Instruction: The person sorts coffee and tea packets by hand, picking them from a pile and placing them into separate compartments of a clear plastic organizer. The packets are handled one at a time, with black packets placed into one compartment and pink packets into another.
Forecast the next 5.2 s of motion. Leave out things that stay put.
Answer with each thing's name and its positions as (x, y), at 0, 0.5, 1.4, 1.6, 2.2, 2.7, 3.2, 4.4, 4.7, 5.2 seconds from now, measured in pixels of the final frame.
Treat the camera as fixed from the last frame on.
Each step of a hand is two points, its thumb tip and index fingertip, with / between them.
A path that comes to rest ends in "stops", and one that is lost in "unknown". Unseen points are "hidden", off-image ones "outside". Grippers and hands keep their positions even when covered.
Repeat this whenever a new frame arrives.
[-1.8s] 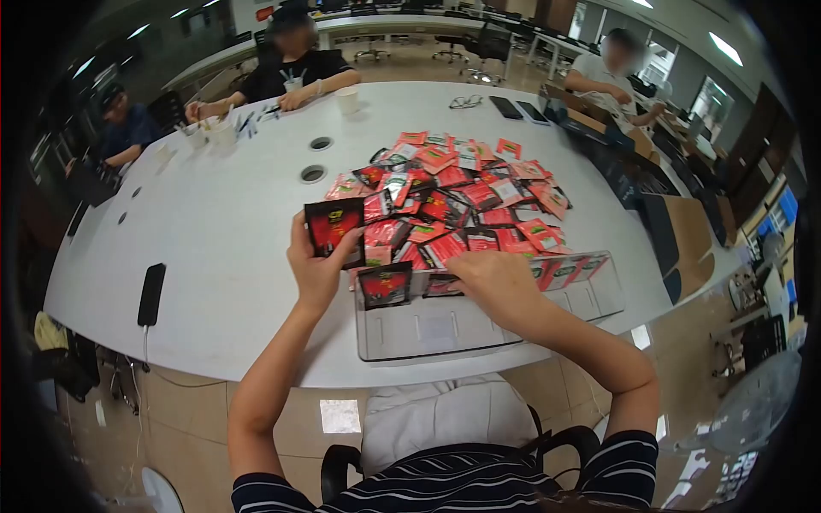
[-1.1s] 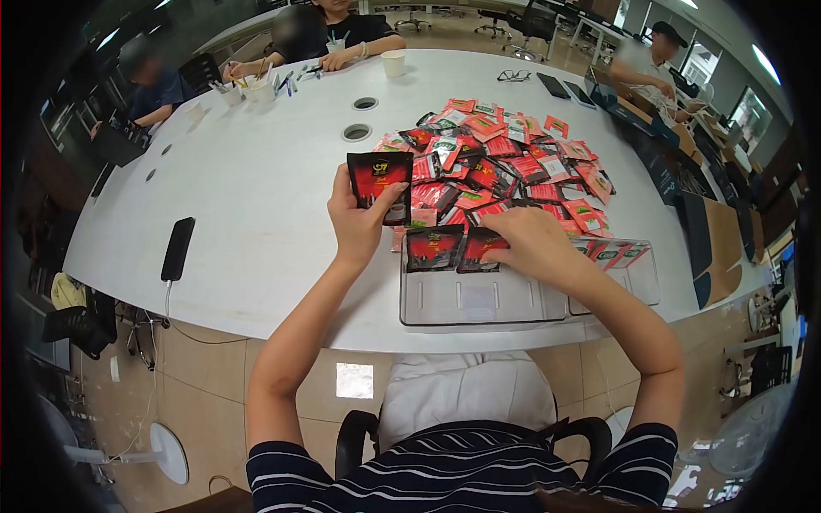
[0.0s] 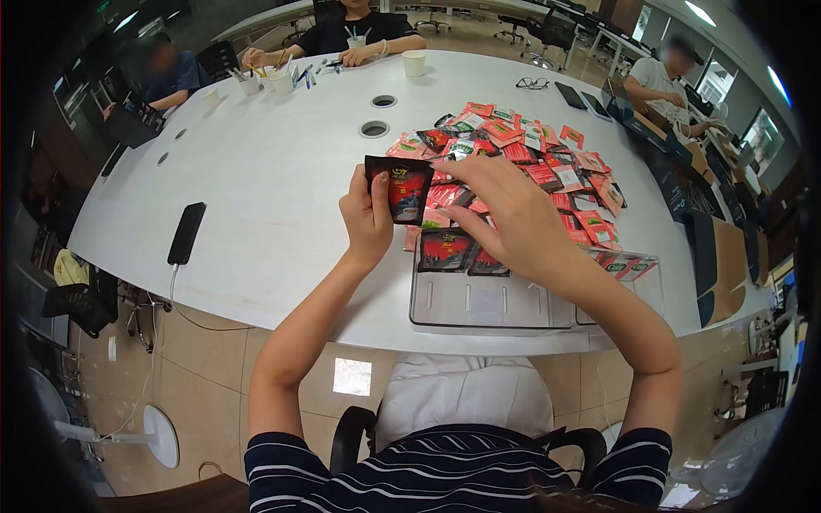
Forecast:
black and red coffee packet: (400, 190) (413, 174) (567, 243) (550, 269) (536, 274) (529, 292) (528, 301) (536, 265) stops
left hand: (381, 171)/(385, 177) (407, 187)/(393, 172) (433, 190)/(436, 187) (432, 189)/(437, 192) (427, 186)/(433, 190) (428, 189)/(433, 193) (463, 242)/(470, 213) (439, 199)/(452, 192) stops
right hand: (450, 216)/(448, 169) (446, 170)/(452, 154) (579, 239)/(583, 224) (556, 274)/(558, 261) (542, 278)/(546, 236) (547, 271)/(555, 223) (539, 319)/(522, 269) (548, 269)/(548, 225) (549, 272)/(546, 230) (544, 268)/(547, 212)

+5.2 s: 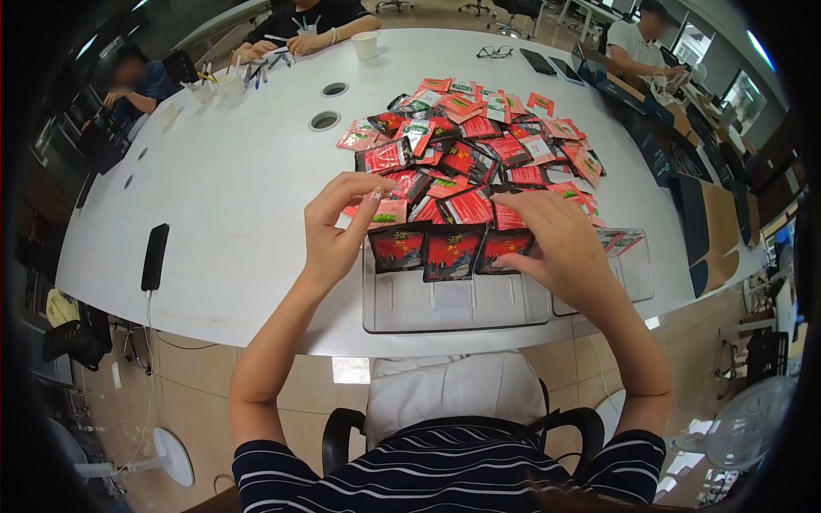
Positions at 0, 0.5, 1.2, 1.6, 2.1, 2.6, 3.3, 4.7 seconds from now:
left hand: (374, 193)/(387, 188) (374, 185)/(379, 184) (370, 181)/(372, 177) (377, 185)/(377, 185) (377, 185)/(378, 188) (379, 186)/(379, 187) (374, 184)/(374, 181) (339, 168)/(343, 155)
right hand: (509, 260)/(506, 197) (649, 215)/(654, 200) (581, 182)/(573, 165) (593, 207)/(579, 177) (614, 153)/(611, 143) (591, 166)/(578, 156) (540, 158)/(524, 142) (399, 169)/(364, 148)

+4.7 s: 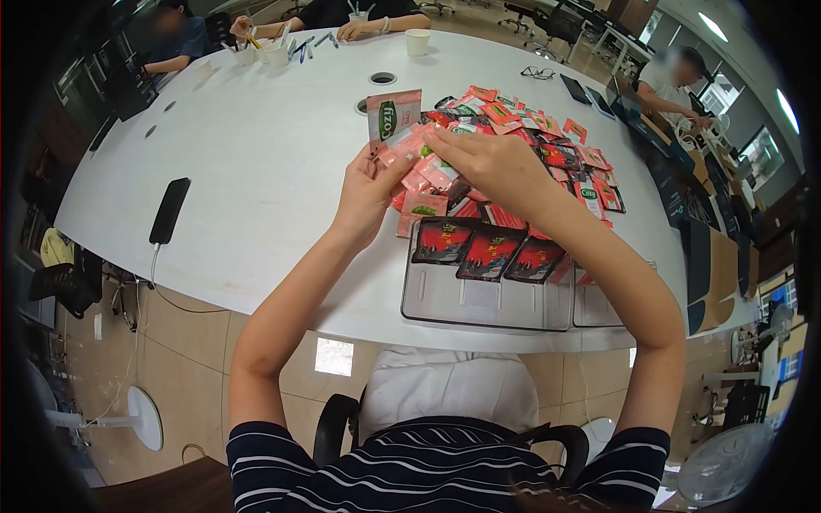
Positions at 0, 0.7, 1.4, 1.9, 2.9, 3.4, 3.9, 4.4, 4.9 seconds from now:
pink Cozy tea packet: (436, 169) (575, 160) (589, 266) stops
pink Cozy tea packet: (394, 115) (381, 128) (379, 137) (384, 136) (425, 159) (563, 143) (637, 263) (612, 274) (613, 272)
pink Cozy tea packet: (405, 151) (403, 164) (397, 169) (400, 168) (408, 181) (408, 180) (409, 172) (408, 172) (408, 152)
left hand: (405, 151)/(407, 140) (379, 140)/(389, 148) (378, 146)/(384, 155) (381, 144)/(386, 157) (398, 174)/(410, 152) (396, 167)/(391, 138) (388, 152)/(391, 130) (393, 150)/(393, 130) (410, 166)/(382, 124)
right hand: (461, 165)/(434, 138) (590, 168)/(589, 164) (593, 282)/(602, 263) (585, 277)/(598, 240) (479, 217)/(464, 158) (575, 164)/(577, 135) (649, 270)/(651, 257) (617, 284)/(630, 260) (614, 281)/(629, 251)

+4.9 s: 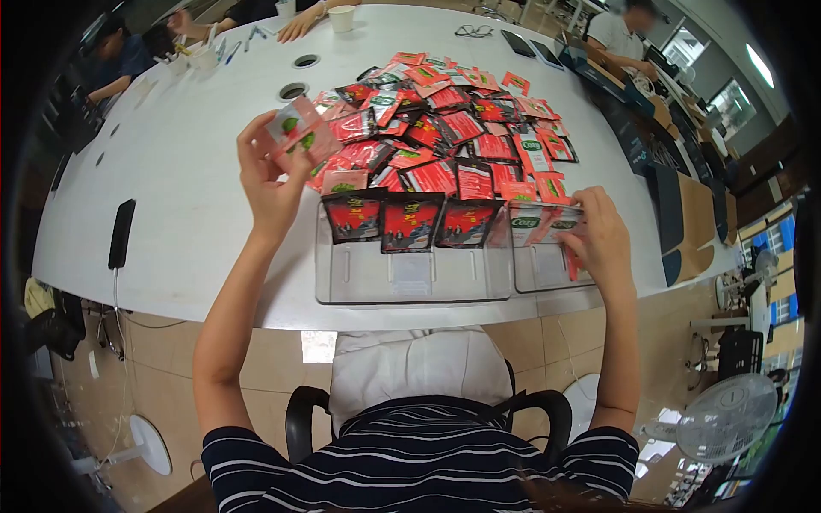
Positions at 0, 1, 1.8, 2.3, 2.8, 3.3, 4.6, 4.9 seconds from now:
pink Cozy tea packet: (299, 133) (361, 129) (591, 258) (584, 251) (589, 250) (600, 233) (594, 225) (593, 225)
pink Cozy tea packet: (573, 263) (573, 263) (573, 263) (584, 253) (594, 241) hidden hidden hidden
left hand: (305, 147)/(268, 111) (311, 162)/(300, 150) (304, 152)/(302, 132) (309, 155)/(313, 136) (307, 153)/(312, 136) (310, 154)/(313, 140) (313, 158)/(322, 147) (315, 158)/(324, 149)
right hand: (565, 237)/(577, 203) (378, 139)/(380, 137) (597, 269)/(597, 256) (590, 277)/(581, 246) (601, 260)/(592, 248) (608, 241)/(605, 231) (613, 220)/(621, 221) (607, 225)/(620, 224)

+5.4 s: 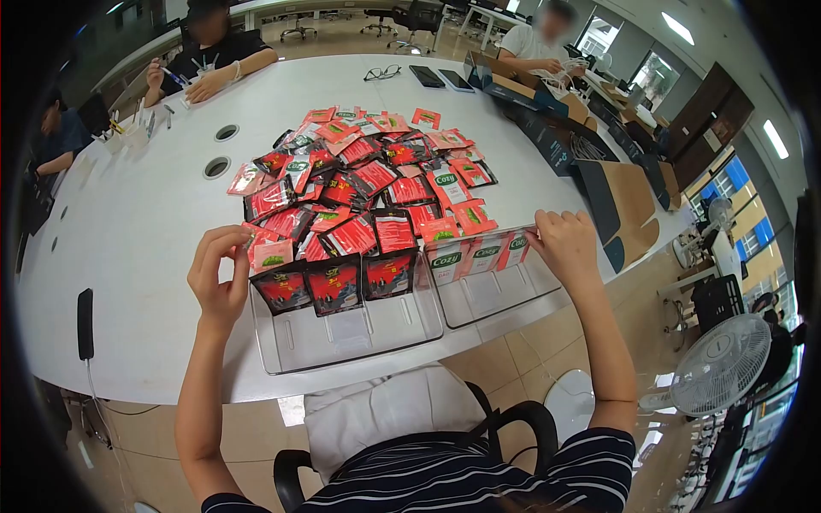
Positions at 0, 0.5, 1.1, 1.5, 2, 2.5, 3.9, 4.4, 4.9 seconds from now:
pink Cozy tea packet: hidden hidden (525, 272) (524, 266) (517, 249) stops
right hand: (532, 235)/(546, 230) (545, 229)/(557, 226) (529, 274)/(520, 264) (541, 274)/(534, 260) (533, 264)/(533, 252) (534, 251)/(538, 237) (561, 237)/(553, 222) (586, 238)/(555, 223) (589, 249)/(563, 239)

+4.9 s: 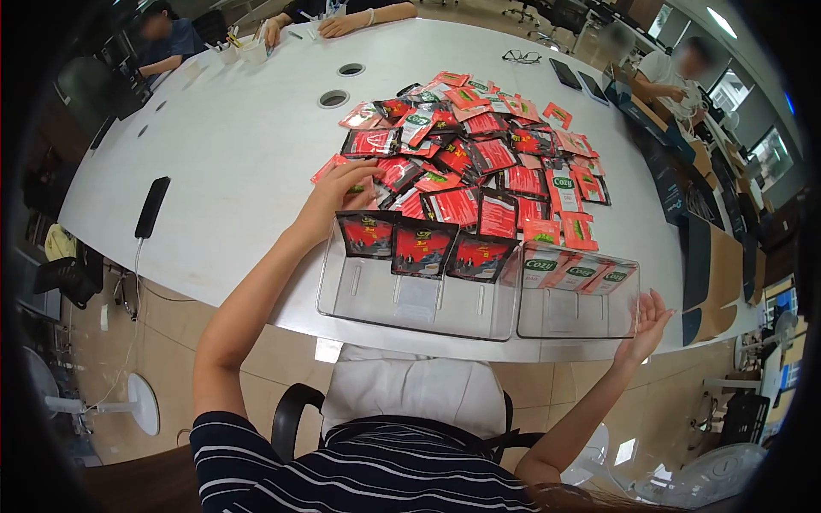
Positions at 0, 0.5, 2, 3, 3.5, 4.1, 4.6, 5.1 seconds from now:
pink Cozy tea packet: hidden hidden hidden (382, 126) (326, 143) (307, 141) (353, 305) (430, 311)
pink Cozy tea packet: (563, 190) (563, 190) (563, 190) (563, 190) (561, 176) (586, 179) (611, 250) (503, 299)
pink Cozy tea packet: hidden hidden hidden hidden hidden hidden (631, 295) (550, 389)
left hand: (372, 191)/(381, 171) (382, 218)/(387, 161) (353, 165)/(351, 138) (371, 124)/(377, 108) (300, 112)/(345, 125) (315, 130)/(346, 102) (375, 306)/(417, 220) (488, 316)/(489, 249)
right hand: (672, 310)/(653, 290) (670, 308)/(652, 291) (656, 299)/(645, 291) (651, 220)/(641, 216) (556, 190)/(572, 166) (590, 192)/(601, 180) (617, 278)/(637, 257) (551, 364)/(556, 343)

